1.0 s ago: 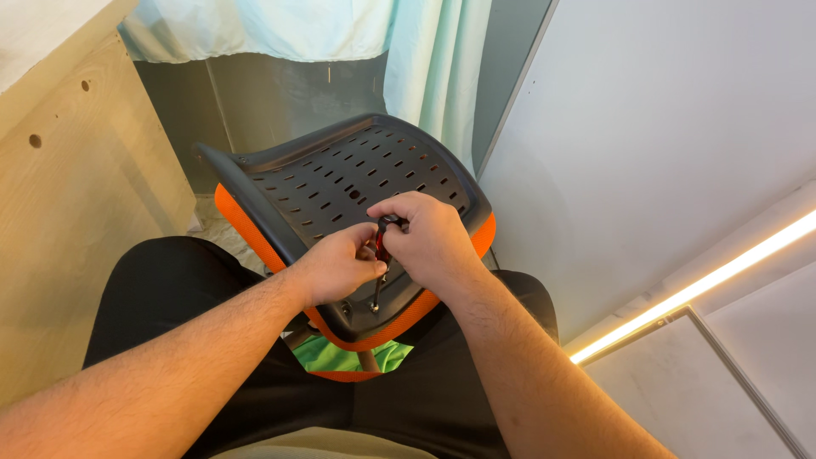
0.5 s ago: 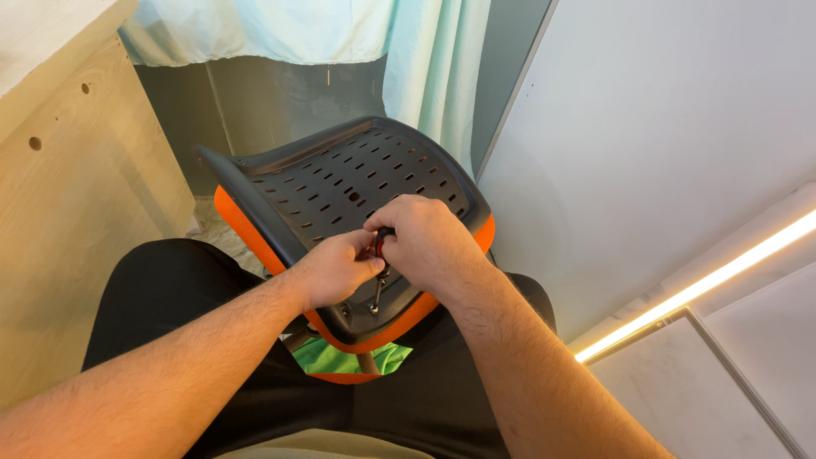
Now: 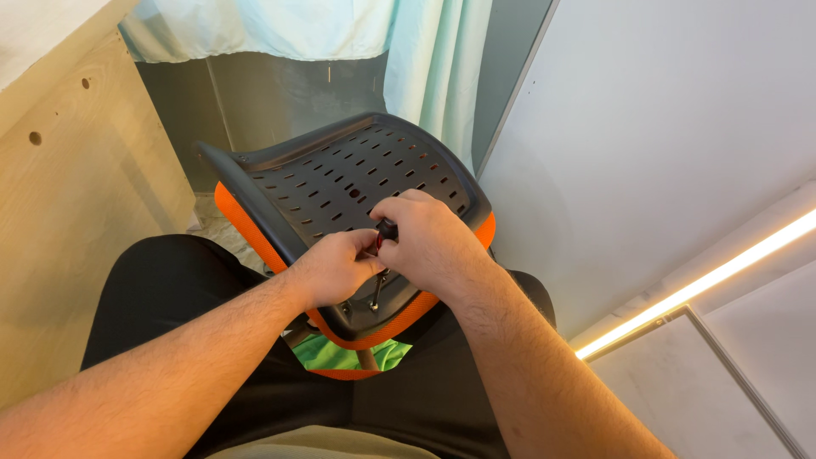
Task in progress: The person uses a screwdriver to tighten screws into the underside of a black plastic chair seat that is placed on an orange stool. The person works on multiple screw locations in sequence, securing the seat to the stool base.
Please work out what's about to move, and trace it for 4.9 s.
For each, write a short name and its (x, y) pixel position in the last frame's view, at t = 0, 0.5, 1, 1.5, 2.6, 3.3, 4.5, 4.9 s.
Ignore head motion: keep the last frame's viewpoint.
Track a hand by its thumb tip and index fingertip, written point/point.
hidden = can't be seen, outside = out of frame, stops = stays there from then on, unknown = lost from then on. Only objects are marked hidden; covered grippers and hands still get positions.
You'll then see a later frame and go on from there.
right hand: (372, 240)/(372, 214) (380, 245)/(384, 211) (372, 242)/(398, 216) (379, 232)/(416, 234) (380, 237)/(379, 211) (389, 239)/(419, 235) (401, 239)/(400, 227) (392, 242)/(390, 222)

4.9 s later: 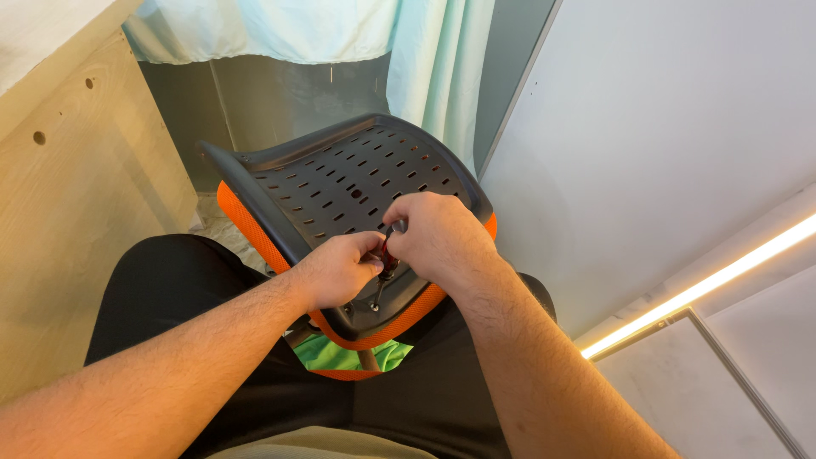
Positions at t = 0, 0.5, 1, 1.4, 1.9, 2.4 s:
red and black screwdriver: (386, 255) (385, 252) (360, 223) (336, 220) (339, 229) (323, 221)
left hand: (384, 267)/(391, 256) (386, 271)/(383, 263) (378, 239)/(364, 224) (355, 234)/(340, 223) (356, 244)/(343, 230) (342, 232)/(327, 225)
right hand: (393, 242)/(391, 221) (397, 246)/(401, 230) (402, 269)/(406, 272) (395, 289)/(388, 268) (389, 283)/(387, 271) (386, 276)/(384, 267)

